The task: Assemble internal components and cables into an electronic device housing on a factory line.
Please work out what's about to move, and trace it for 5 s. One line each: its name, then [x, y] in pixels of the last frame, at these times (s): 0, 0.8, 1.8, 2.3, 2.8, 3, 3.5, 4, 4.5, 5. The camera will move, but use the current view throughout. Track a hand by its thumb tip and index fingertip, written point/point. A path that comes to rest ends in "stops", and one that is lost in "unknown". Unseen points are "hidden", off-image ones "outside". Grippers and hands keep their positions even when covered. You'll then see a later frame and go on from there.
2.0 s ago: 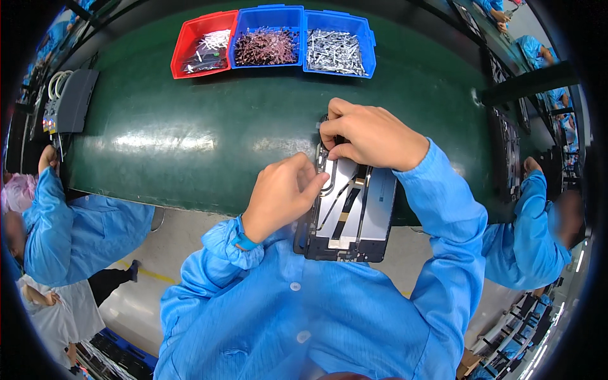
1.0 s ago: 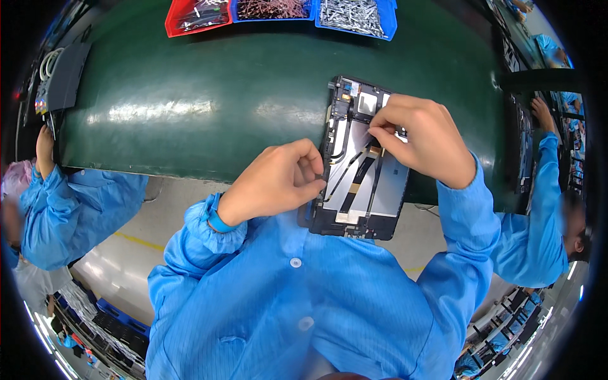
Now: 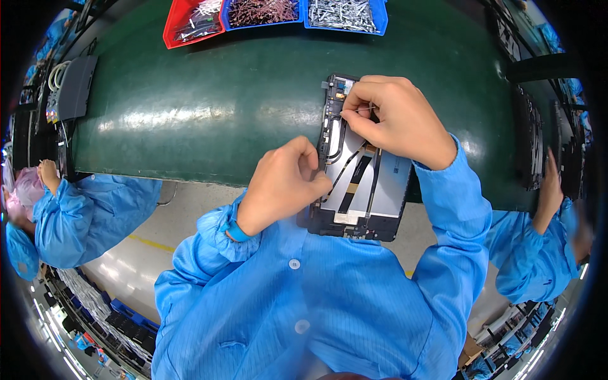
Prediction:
thin wire with small black component: hidden hidden hidden hidden hidden hidden hidden hidden [250, 18] [291, 34]
left hand: [318, 178]/[307, 169] [324, 164]/[309, 153] [325, 147]/[315, 132] [330, 130]/[317, 116] [332, 116]/[316, 104] [334, 116]/[317, 103] [333, 112]/[317, 100] [260, 23]/[253, 12] [246, 20]/[239, 19] [265, 37]/[268, 33]
right hand: [350, 114]/[356, 109] [349, 110]/[354, 105] [346, 96]/[351, 91] [344, 94]/[351, 89] [354, 103]/[359, 100] [354, 102]/[359, 98] [385, 56]/[391, 58] [428, 86]/[427, 89] [429, 91]/[427, 93] [410, 86]/[409, 78]

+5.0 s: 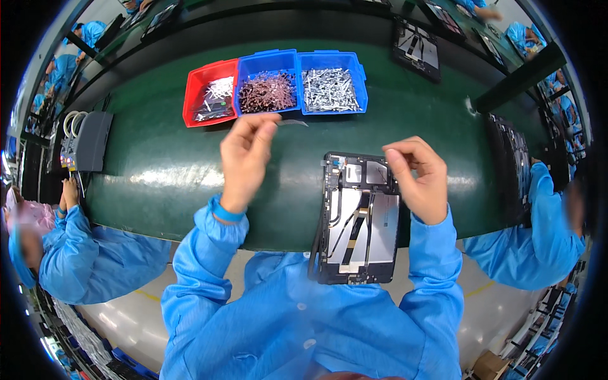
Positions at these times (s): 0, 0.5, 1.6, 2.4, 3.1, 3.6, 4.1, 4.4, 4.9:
thin wire with small black component: [292, 122] [328, 188] [326, 190] [326, 192] [330, 191] hidden hidden hidden hidden
small white button strip: hidden hidden hidden hidden hidden [331, 96] [340, 114] [341, 172] [337, 177]
left hand: [271, 125]/[273, 121] [319, 190]/[322, 184] [317, 194]/[315, 188] [320, 192]/[315, 194] [324, 189]/[317, 187] [326, 189]/[315, 188] [317, 166]/[314, 164] [334, 181]/[332, 182] [330, 175]/[330, 170]
right hand: [388, 156]/[386, 148] [336, 195]/[335, 188] [342, 198]/[341, 194] [338, 199]/[337, 192] [343, 195]/[347, 193] [332, 97]/[340, 98] [352, 119]/[353, 115] [351, 172]/[349, 169] [342, 182]/[344, 179]

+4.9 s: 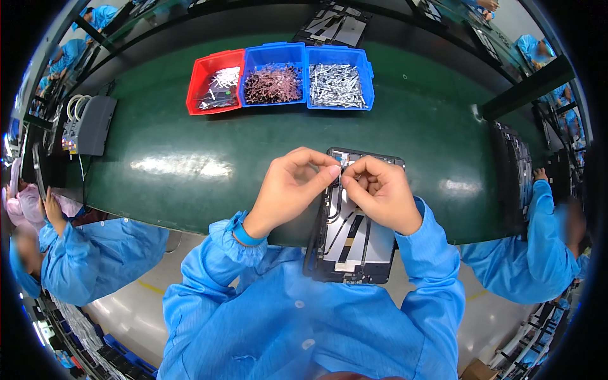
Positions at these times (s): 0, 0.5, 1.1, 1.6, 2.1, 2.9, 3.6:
black tablet housing with flex cables: [356, 218] [356, 218] [350, 221] [308, 144] [306, 150] [307, 161] [299, 175]
small white button strip: [341, 173] [392, 174] [394, 206] [384, 203] [331, 203] [330, 217] [334, 224]
left hand: [334, 170]/[334, 165] [213, 82]/[212, 82] [347, 218]/[346, 210] [309, 194]/[299, 160] [307, 195]/[287, 155] [313, 199]/[288, 158] [304, 202]/[280, 158]
right hand: [345, 179]/[348, 175] [388, 183]/[393, 180] [399, 206]/[398, 207] [398, 202]/[395, 197] [336, 201]/[336, 198] [335, 214]/[342, 214] [341, 242]/[338, 185]

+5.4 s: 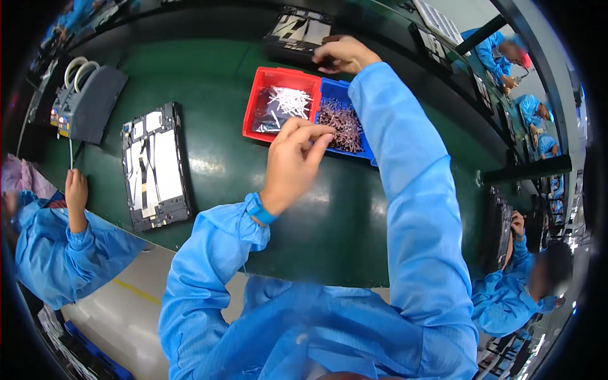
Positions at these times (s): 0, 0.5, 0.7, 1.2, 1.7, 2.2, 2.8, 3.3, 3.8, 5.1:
black tablet housing with flex cables: [300, 34] [406, 62] [448, 210] [391, 261] [382, 261] [373, 256] stops
thin wire with small black component: [336, 133] [322, 130] [320, 125] [370, 240] [362, 240] [351, 240] [359, 233] [349, 229] stops
left hand: [329, 139]/[330, 130] [310, 136]/[314, 129] [307, 132]/[311, 124] [363, 243]/[368, 237] [355, 244]/[359, 240] [341, 236]/[347, 229] [343, 239]/[353, 228] [343, 228]/[338, 226] stops
right hand: [309, 54]/[312, 45] [437, 91]/[427, 80] [446, 264]/[452, 230] [416, 267]/[427, 251] [412, 228]/[419, 213] [402, 222]/[419, 204] [365, 244]/[367, 240] [360, 237]/[363, 235] [360, 238]/[361, 233] [360, 238]/[365, 238]

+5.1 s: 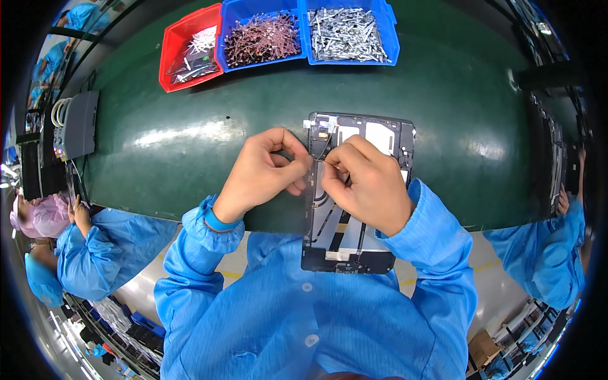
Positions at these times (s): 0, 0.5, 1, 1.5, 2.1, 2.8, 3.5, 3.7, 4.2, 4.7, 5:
black tablet housing with flex cables: [356, 194] [356, 194] [356, 194] [356, 194] [356, 194] [356, 194] [357, 194] [357, 195] [327, 114] [323, 120] [325, 125]
small white button strip: hidden hidden hidden [361, 39] [333, 58] [387, 113] [398, 167] [414, 165] [362, 243] stops
left hand: [308, 161]/[301, 158] [312, 158]/[302, 154] [300, 145]/[294, 145] [324, 81]/[318, 80] [325, 63]/[317, 57] [201, 43]/[203, 44] [333, 200]/[324, 172] [347, 205]/[349, 190] [325, 176]/[301, 132] [323, 176]/[297, 135] [326, 177]/[298, 139]
right hand: [331, 169]/[336, 168] [351, 42]/[353, 42] [349, 38]/[354, 40] [361, 36]/[366, 40] [343, 59]/[341, 45] [388, 121]/[390, 116] [401, 167]/[400, 166] [425, 163]/[423, 163] [369, 239]/[369, 230] [362, 240]/[361, 228] [365, 239]/[366, 229]

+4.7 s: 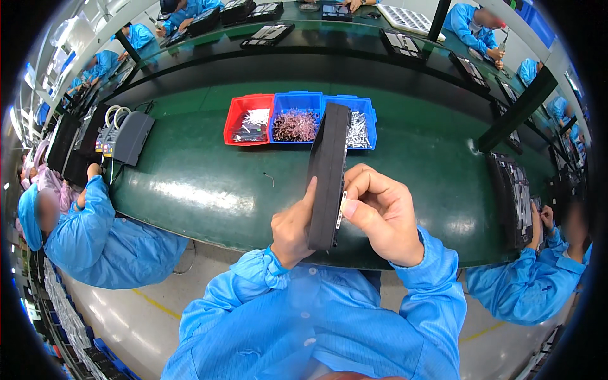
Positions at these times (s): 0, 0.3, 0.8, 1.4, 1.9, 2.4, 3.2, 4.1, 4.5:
black tablet housing with flex cables: [328, 178] [329, 181] [330, 183] [337, 186] [339, 232] [315, 251] [316, 249] [362, 242] [360, 242]
small white button strip: [341, 209] [343, 214] [347, 215] [360, 216] hidden hidden hidden hidden hidden
left hand: [325, 213]/[314, 179] [326, 215]/[314, 181] [327, 213]/[318, 181] [327, 222]/[321, 182] [317, 227]/[322, 211] [318, 215]/[329, 204] [316, 214]/[330, 203] [325, 210]/[325, 210] [322, 225]/[320, 216]
right hand: [343, 205]/[343, 202] [345, 209]/[346, 207] [349, 211]/[348, 206] [360, 237]/[370, 207] [374, 216]/[363, 206] [349, 264]/[329, 251] [342, 260]/[321, 248] [385, 231]/[392, 213] [385, 230]/[391, 213]

